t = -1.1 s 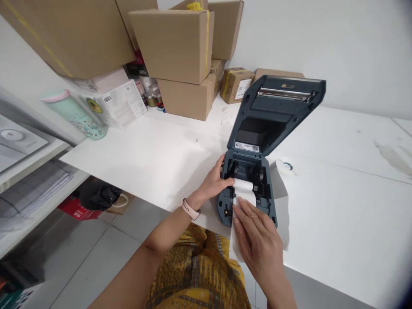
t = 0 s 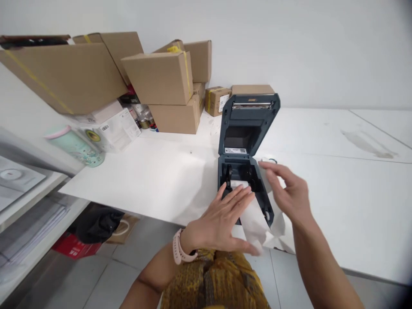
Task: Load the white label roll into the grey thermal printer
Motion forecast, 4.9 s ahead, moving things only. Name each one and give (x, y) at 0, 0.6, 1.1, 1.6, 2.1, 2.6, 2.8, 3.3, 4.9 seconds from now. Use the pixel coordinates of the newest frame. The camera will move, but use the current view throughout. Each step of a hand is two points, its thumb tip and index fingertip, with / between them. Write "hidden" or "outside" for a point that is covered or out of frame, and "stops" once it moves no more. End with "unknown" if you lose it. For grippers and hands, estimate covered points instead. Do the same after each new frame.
grey thermal printer lid: (247, 124) (247, 124) (247, 124) (247, 124) (247, 124) (247, 124) (247, 124) (247, 171) (246, 189)
left hand: (258, 249)/(256, 194) (251, 224)/(255, 197) (251, 223)/(254, 200) (246, 222)/(254, 200) (246, 219)/(256, 202) (245, 225)/(257, 212) (245, 235)/(258, 230) (248, 250)/(254, 246) (261, 237)/(259, 255)
right hand: (270, 172)/(262, 166) (254, 172)/(248, 165) (249, 168)/(244, 159) (249, 167)/(244, 160) (247, 168)/(243, 161) (283, 144)/(284, 128) (293, 77)/(280, 76) (282, 202)/(266, 178) (259, 212)/(248, 199)

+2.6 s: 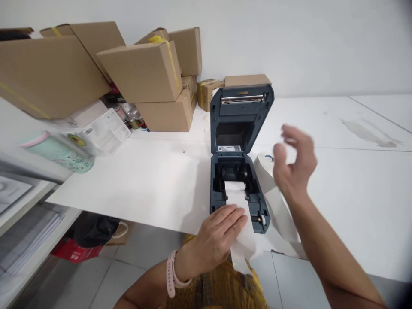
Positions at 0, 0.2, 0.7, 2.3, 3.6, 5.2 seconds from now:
grey thermal printer lid: (239, 118) (239, 118) (237, 175) (236, 194) (250, 141) (237, 119)
left hand: (237, 233)/(249, 218) (237, 245)/(250, 238) (240, 261)/(246, 257) (252, 249)/(253, 264) (210, 175)/(210, 163) (218, 172)/(209, 151)
right hand: (275, 143)/(277, 124) (284, 63)/(270, 63) (274, 212)/(255, 187) (251, 219)/(239, 205) (270, 167)/(288, 132) unknown

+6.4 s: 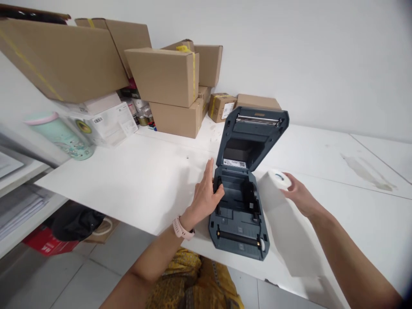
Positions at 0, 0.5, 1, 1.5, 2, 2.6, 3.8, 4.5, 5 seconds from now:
grey thermal printer lid: (251, 138) (251, 138) (251, 138) (251, 138) (246, 170) (241, 206) (240, 205) (240, 205) (242, 208)
large white label roll: (277, 182) (240, 196) (232, 194) stops
left hand: (222, 185)/(212, 158) (221, 186)/(217, 160) (221, 184)/(222, 166) (221, 185)/(229, 181) (202, 194)/(201, 180) (231, 233)/(240, 216) (229, 261)/(214, 279) (237, 245)/(212, 201) (226, 243)/(207, 203)
right hand: (272, 187)/(273, 174) (240, 211)/(232, 185) (225, 205)/(224, 186) (294, 104)/(274, 106) unknown

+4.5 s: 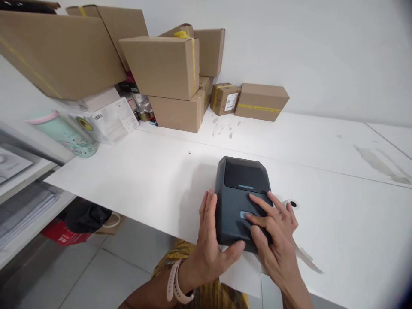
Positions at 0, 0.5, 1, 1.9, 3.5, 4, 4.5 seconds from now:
grey thermal printer lid: (243, 200) (246, 205) (266, 149) (255, 131) stops
small white paper roll with black core: (291, 206) (291, 206) (291, 206) hidden (293, 207) (238, 195) (238, 198)
large white label roll: (238, 188) (238, 188) (238, 188) (234, 187) (272, 183) stops
left hand: (241, 242)/(214, 198) (229, 240)/(209, 200) (220, 183)/(213, 162) (221, 195)/(214, 164) (221, 195)/(217, 164) stops
right hand: (254, 225)/(246, 221) (280, 260)/(273, 214) (313, 140)/(289, 119) (232, 191)/(228, 176) (287, 211)/(279, 204) (235, 196)/(232, 190) (232, 197)/(230, 193)

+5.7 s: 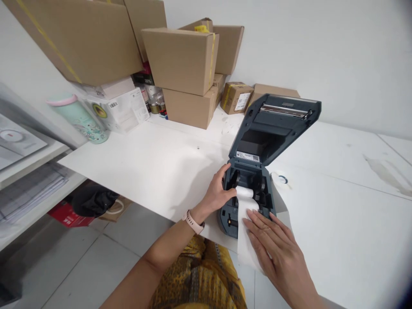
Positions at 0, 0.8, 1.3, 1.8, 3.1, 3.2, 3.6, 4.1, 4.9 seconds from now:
grey thermal printer lid: (273, 129) (273, 129) (279, 143) (254, 198) (254, 196) (254, 196) (254, 196) (271, 185) (267, 130)
left hand: (235, 190)/(231, 163) (248, 225)/(255, 206) (236, 255)/(245, 254) (234, 255)/(242, 259) (234, 254)/(234, 270) (216, 241)/(229, 246) (237, 240)/(221, 199) (226, 202)/(230, 176) (241, 190)/(233, 160)
right hand: (253, 235)/(243, 220) (298, 211)/(297, 188) (365, 133)/(319, 120) (277, 246)/(263, 222) (278, 237)/(257, 215) (275, 230)/(256, 214) (267, 220)/(256, 214) (309, 228)/(315, 186) (311, 77)/(297, 88)

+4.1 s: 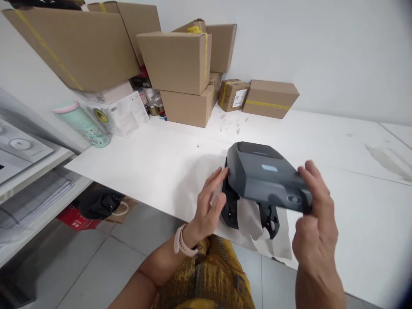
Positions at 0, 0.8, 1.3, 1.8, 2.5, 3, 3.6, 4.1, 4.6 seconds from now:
grey thermal printer lid: (265, 174) (262, 123) stops
small white paper roll with black core: (244, 187) (244, 187) (243, 181) (248, 187) (294, 207) stops
large white label roll: (280, 174) (280, 174) (280, 174) (280, 174) (280, 174) (280, 175) (251, 176) (241, 175) (246, 179)
left hand: (224, 193)/(227, 169) (240, 184)/(231, 155) (229, 184)/(220, 152) (230, 183)/(221, 154) (230, 183)/(222, 155) (229, 183)/(224, 154) stops
right hand: (301, 211)/(305, 171) (299, 69)/(288, 80) (244, 181)/(237, 178) (245, 189)/(241, 182) (291, 210)/(291, 199) (274, 181)/(277, 165) (255, 188)/(248, 166) (236, 187)/(233, 168) (237, 230)/(235, 205)

